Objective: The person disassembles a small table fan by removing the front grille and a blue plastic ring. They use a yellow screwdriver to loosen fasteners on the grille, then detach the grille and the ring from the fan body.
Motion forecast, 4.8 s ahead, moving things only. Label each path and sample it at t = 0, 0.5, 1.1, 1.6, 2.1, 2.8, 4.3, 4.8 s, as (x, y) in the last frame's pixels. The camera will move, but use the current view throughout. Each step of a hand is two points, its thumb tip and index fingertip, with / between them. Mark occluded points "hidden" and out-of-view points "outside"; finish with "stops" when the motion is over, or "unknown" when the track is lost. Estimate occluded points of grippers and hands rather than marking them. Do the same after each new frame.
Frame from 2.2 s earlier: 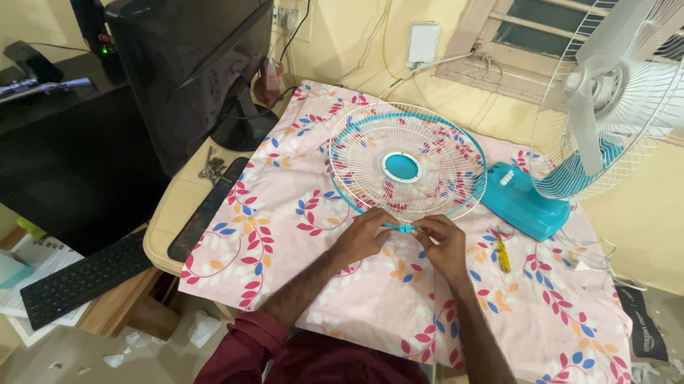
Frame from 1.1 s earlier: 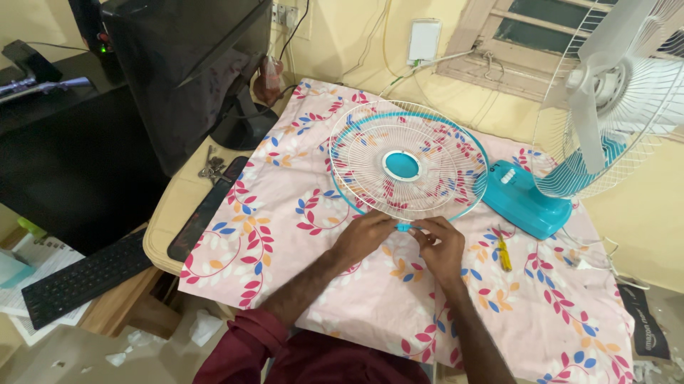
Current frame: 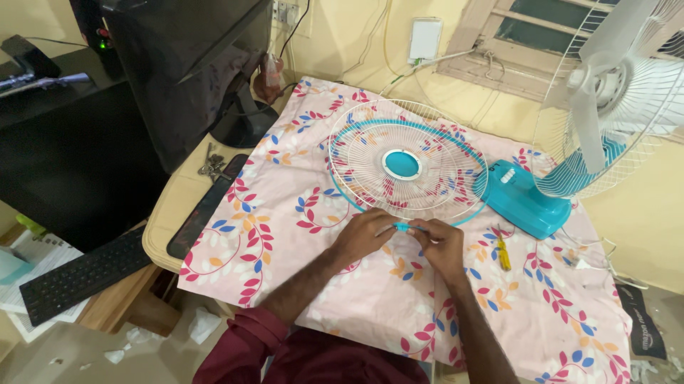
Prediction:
left hand: (393, 232)/(397, 220) (391, 230)/(392, 203) (394, 229)/(395, 217) (394, 226)/(390, 218) (393, 221)/(391, 202) (396, 229)/(394, 225) (395, 231)/(395, 210) (394, 225)/(396, 211)

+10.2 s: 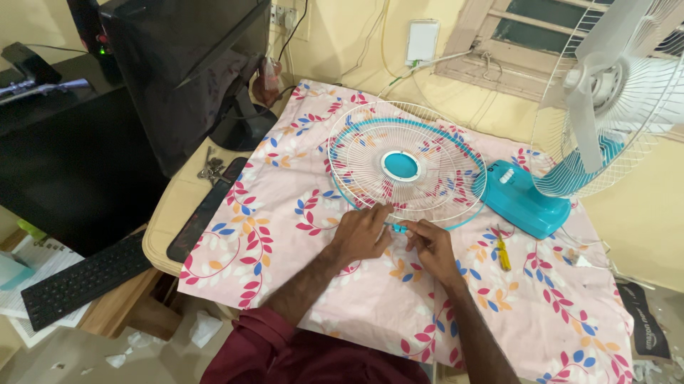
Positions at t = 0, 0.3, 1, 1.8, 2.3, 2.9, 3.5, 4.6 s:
left hand: (386, 227)/(388, 208) (387, 221)/(387, 207) (390, 232)/(385, 227) (384, 225)/(379, 228) (390, 230)/(385, 219) (389, 233)/(388, 223) (387, 231)/(386, 229) (390, 224)/(390, 236)

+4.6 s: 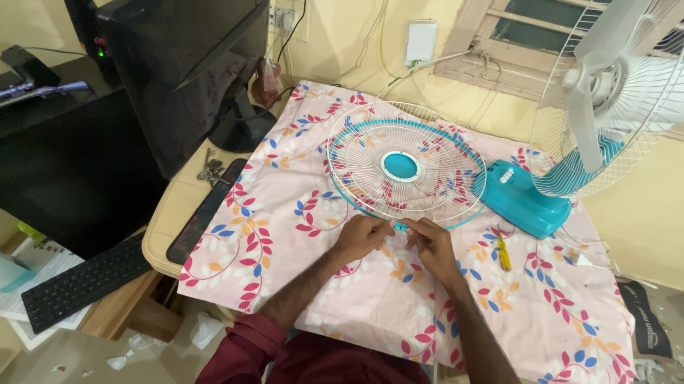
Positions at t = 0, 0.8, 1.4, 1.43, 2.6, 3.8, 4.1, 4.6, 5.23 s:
left hand: (390, 225)/(390, 237) (392, 224)/(386, 242) (392, 237)/(388, 225) (392, 237)/(389, 225) (390, 232)/(391, 227) (388, 227)/(385, 223) (381, 221)/(380, 218) (374, 217)/(372, 215) (386, 230)/(392, 223)

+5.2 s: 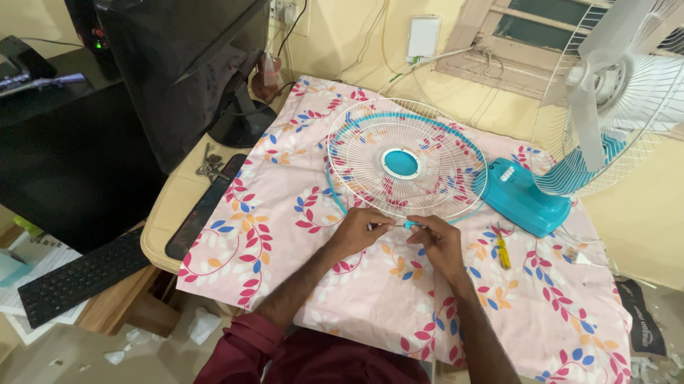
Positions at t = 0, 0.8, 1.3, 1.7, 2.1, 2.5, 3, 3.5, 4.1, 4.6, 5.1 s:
small metal screw: (399, 225) (399, 222) (400, 224) (400, 223) hidden hidden hidden (413, 221) (400, 222) stops

